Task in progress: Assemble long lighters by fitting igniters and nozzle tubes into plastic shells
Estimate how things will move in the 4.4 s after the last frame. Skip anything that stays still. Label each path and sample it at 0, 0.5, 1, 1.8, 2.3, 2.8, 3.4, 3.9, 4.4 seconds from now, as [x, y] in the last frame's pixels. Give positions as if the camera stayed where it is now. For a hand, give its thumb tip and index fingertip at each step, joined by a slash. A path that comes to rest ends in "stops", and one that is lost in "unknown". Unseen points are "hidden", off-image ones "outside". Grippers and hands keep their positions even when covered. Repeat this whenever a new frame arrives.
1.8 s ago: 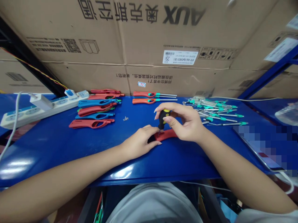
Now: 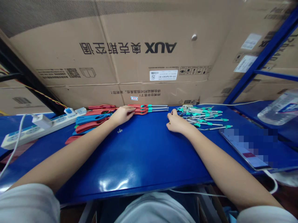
blue lighter shell half: [90, 120] [90, 120] [90, 120] [90, 120] hidden hidden [107, 114] [153, 140] [150, 134]
blue lighter shell half: hidden hidden hidden hidden hidden hidden hidden [154, 138] [149, 129]
left hand: [134, 112]/[137, 110] [135, 112]/[136, 110] [135, 111]/[138, 110] [137, 112]/[137, 108] [117, 114]/[114, 111] [104, 120]/[99, 119] [109, 116]/[109, 117] [151, 144]/[153, 141] [142, 136]/[144, 124]
right hand: [169, 124]/[168, 121] [169, 124]/[168, 118] [171, 123]/[170, 119] [172, 122]/[171, 118] [169, 115]/[170, 111] [155, 129]/[157, 130] [153, 127]/[153, 118] [159, 143]/[160, 141] [160, 128]/[161, 129]

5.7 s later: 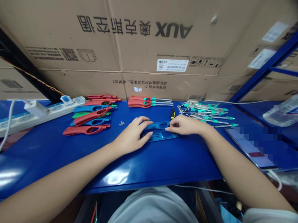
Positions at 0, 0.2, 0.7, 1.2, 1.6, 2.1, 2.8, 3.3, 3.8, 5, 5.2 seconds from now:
blue lighter shell half: [158, 136] [159, 136] [157, 134] [156, 134] [153, 131] [153, 131] [154, 131] [154, 132] stops
metal nozzle tube with green tip and wires: hidden hidden [201, 105] [200, 100] [177, 104] [169, 118] [175, 130] stops
left hand: [152, 134]/[155, 124] [156, 143]/[159, 131] [151, 136]/[155, 133] [149, 135]/[152, 131] [148, 135]/[147, 130] [146, 127]/[147, 115] [151, 131]/[154, 130] [150, 130]/[152, 130] [150, 129]/[152, 130] [146, 136]/[150, 132] [147, 137]/[151, 130]
right hand: [167, 129]/[177, 132] [183, 109]/[182, 110] [201, 112]/[199, 109] [201, 101]/[199, 99] [178, 107]/[176, 106] [166, 121]/[165, 119] [171, 132]/[171, 131] [172, 131]/[173, 132] [174, 130]/[174, 134] [171, 132]/[171, 132] [163, 131]/[161, 128]

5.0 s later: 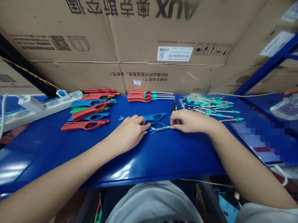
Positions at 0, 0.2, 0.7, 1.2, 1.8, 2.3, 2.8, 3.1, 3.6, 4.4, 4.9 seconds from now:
left hand: [146, 131]/[151, 126] [147, 132]/[152, 125] [151, 133]/[153, 130] [146, 133]/[152, 131] [146, 133]/[153, 132] [144, 134]/[152, 134] [145, 134]/[153, 133] [145, 134]/[152, 134] [145, 133]/[153, 135] [143, 133]/[152, 132] [143, 132]/[151, 131]
right hand: [173, 127]/[172, 127] [164, 126]/[162, 123] [160, 127]/[160, 130] [159, 132]/[159, 133] [163, 129]/[161, 129] [165, 130]/[161, 133] [165, 132]/[159, 133] [164, 132]/[158, 133] [164, 132]/[159, 133] [195, 103]/[192, 100] [189, 103]/[189, 102]

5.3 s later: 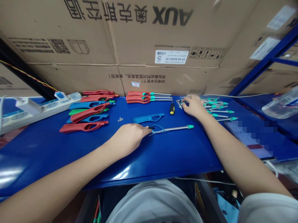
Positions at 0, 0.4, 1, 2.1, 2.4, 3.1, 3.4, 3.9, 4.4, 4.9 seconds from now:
small green plastic trigger: hidden hidden [160, 108] [156, 123] [153, 124] [155, 129] [154, 129] stops
left hand: [141, 133]/[150, 133] [147, 134]/[152, 133] [154, 129]/[157, 123] [153, 124]/[153, 129] [150, 124]/[151, 128] [149, 135]/[151, 128] [149, 135]/[150, 129] [149, 135]/[149, 130] [150, 137]/[151, 128] [149, 136]/[153, 132]
right hand: [183, 103]/[182, 102] [186, 100]/[183, 99] [160, 113]/[158, 101] [155, 129]/[156, 125] [156, 126]/[157, 126] [162, 128]/[161, 131] [159, 129]/[160, 131] [160, 129]/[159, 133] [160, 132]/[160, 133] [159, 132]/[160, 134]

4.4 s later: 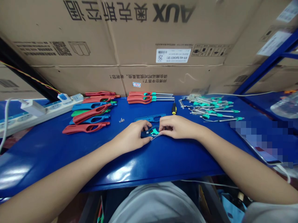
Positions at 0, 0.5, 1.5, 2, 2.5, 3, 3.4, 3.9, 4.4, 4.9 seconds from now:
left hand: [152, 138]/[152, 129] [151, 137]/[155, 133] [153, 131]/[155, 132] [154, 134]/[154, 133] [154, 133]/[154, 133] [155, 133]/[155, 131] [152, 130]/[154, 131] [151, 129]/[154, 129] [150, 127]/[155, 125] [150, 133]/[157, 127]
right hand: [162, 133]/[162, 134] [161, 133]/[162, 135] [160, 135]/[162, 137] [159, 136]/[156, 129] [158, 134]/[155, 130] [162, 133]/[158, 130] [164, 133]/[160, 128] [162, 132]/[160, 128] [162, 131]/[160, 127] [161, 134]/[158, 132]

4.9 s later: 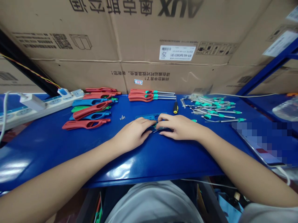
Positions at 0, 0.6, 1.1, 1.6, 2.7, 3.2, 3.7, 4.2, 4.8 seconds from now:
small igniter: hidden hidden hidden hidden hidden hidden hidden [165, 114] [155, 126]
left hand: [151, 132]/[158, 125] [151, 131]/[158, 131] [151, 132]/[157, 132] [149, 134]/[155, 132] unknown
right hand: [162, 133]/[158, 130] [163, 127]/[160, 126] [165, 128]/[164, 128] [168, 128]/[164, 129] [171, 122]/[167, 124] [203, 111]/[200, 110] [203, 111]/[200, 110] [166, 116]/[167, 112] [158, 121]/[154, 119]

